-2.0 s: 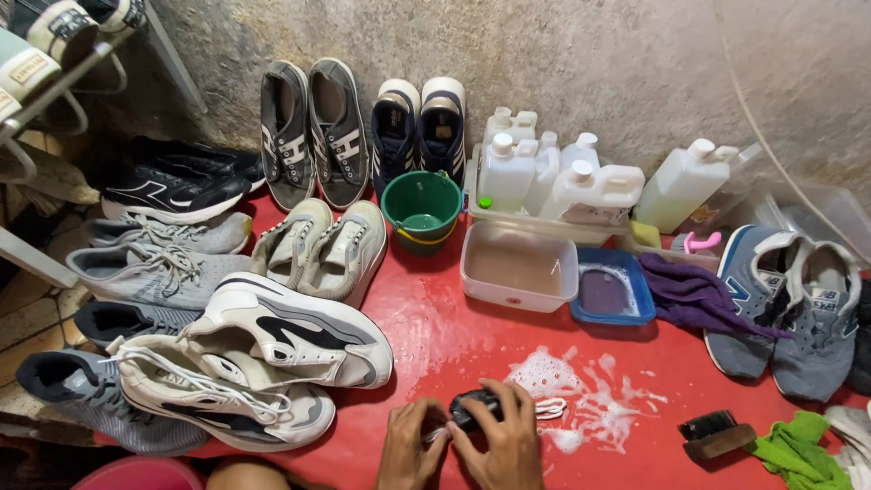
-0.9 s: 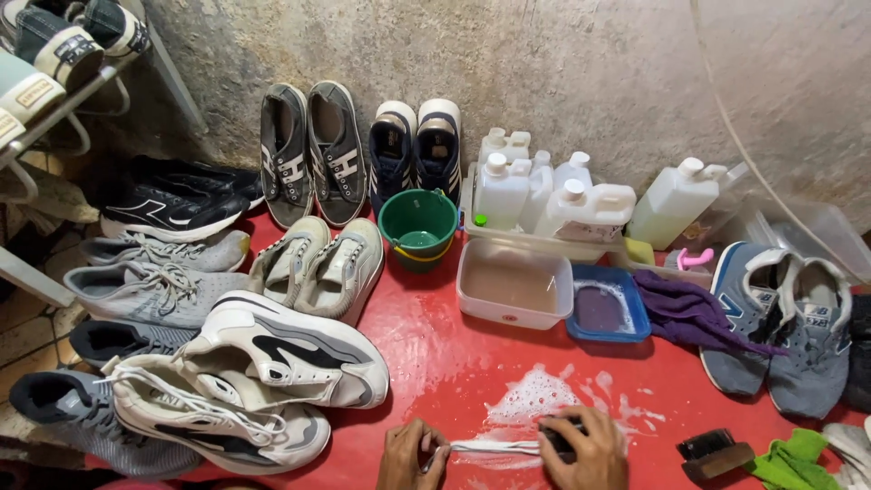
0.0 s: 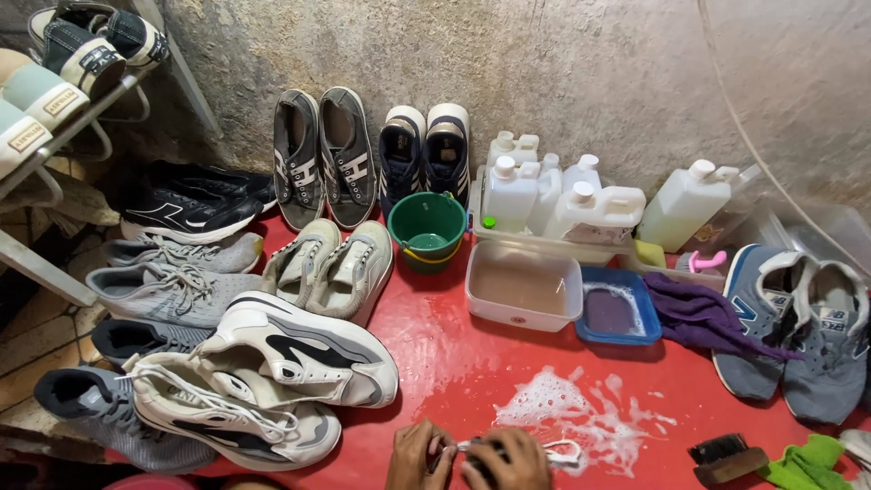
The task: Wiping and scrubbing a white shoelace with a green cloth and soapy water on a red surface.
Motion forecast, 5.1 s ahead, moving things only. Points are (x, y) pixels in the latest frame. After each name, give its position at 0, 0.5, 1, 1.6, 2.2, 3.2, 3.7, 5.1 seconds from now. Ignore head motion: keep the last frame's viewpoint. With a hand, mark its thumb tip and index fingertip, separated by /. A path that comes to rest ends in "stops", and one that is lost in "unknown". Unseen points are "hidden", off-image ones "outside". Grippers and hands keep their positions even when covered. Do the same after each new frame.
white shoelace: (551, 453) (563, 459) (518, 461) (513, 430) (493, 438) (516, 437) (472, 450) (485, 451)
black scrub brush: (487, 457) (497, 447) (579, 457) (571, 428) (531, 444) (588, 425) (506, 442) (524, 441)
left hand: (454, 446)/(446, 449) (456, 444)/(445, 451) (454, 447)/(442, 456) (458, 450)/(449, 460) (455, 449)/(439, 459) (457, 451)/(445, 458) (456, 461)/(448, 454) (452, 460)/(433, 464)
right hand: (462, 463)/(471, 449) (469, 451)/(480, 434) (549, 451)/(560, 436) (547, 429)/(554, 415) (504, 441)/(510, 431) (561, 421)/(572, 408) (480, 448)/(486, 431) (498, 442)/(505, 432)

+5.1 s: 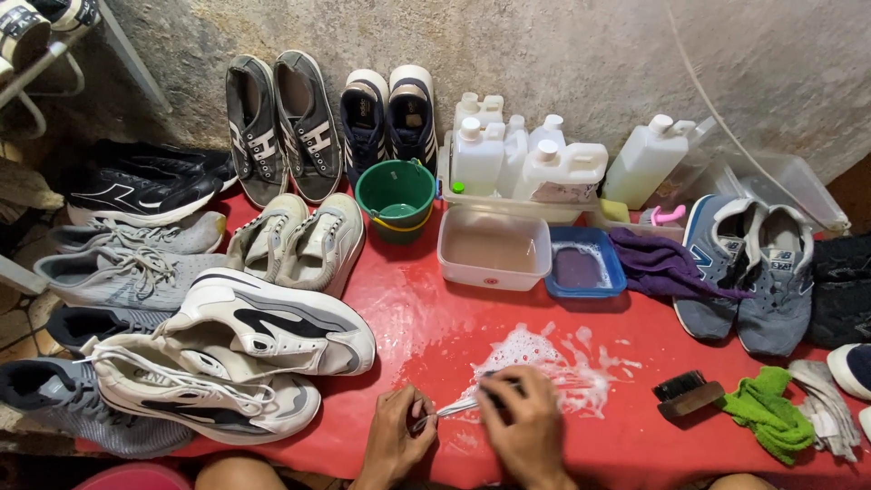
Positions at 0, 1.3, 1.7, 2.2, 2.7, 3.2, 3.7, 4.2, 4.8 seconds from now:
white shoelace: (464, 404) (467, 405) (463, 402) (516, 386) (484, 398) (493, 393) (459, 405) (516, 389) (456, 410)
black scrub brush: (501, 391) (506, 393) (496, 405) (467, 409) (534, 385) (575, 377) (485, 409) (456, 418) (487, 403)
right hand: (476, 394)/(483, 384) (480, 397)/(485, 384) (471, 407)/(477, 397) (444, 417)/(451, 401) (508, 382)/(513, 371) (548, 375)/(557, 362) (462, 415)/(467, 402) (433, 430)/(440, 413) (461, 404)/(465, 390)

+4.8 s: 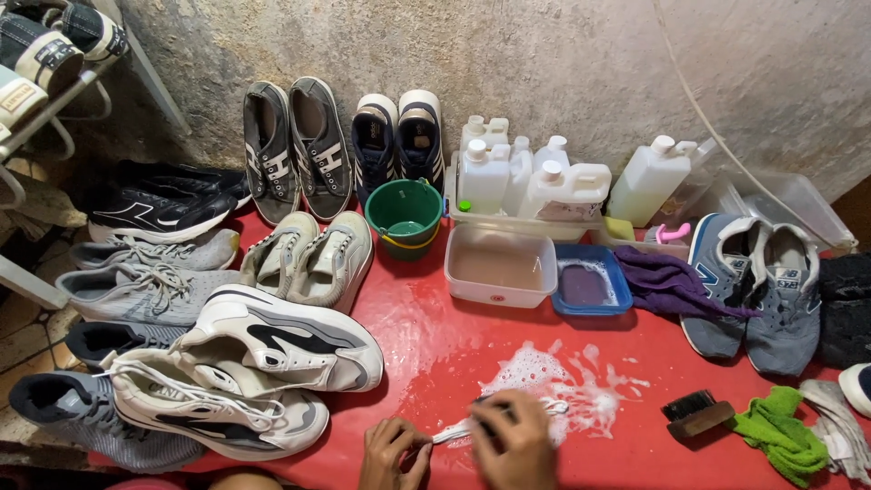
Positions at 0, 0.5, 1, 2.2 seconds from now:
white shoelace: (463, 427) (500, 423) (513, 418) (478, 428)
black scrub brush: (494, 421) (569, 409) (603, 387) (635, 393)
left hand: (431, 445)/(427, 444) (430, 446)/(425, 444) (470, 441)/(466, 423) (552, 418)/(554, 405)
right hand: (468, 422)/(473, 408) (544, 410)/(552, 397) (577, 384)/(585, 370) (566, 422)/(566, 407)

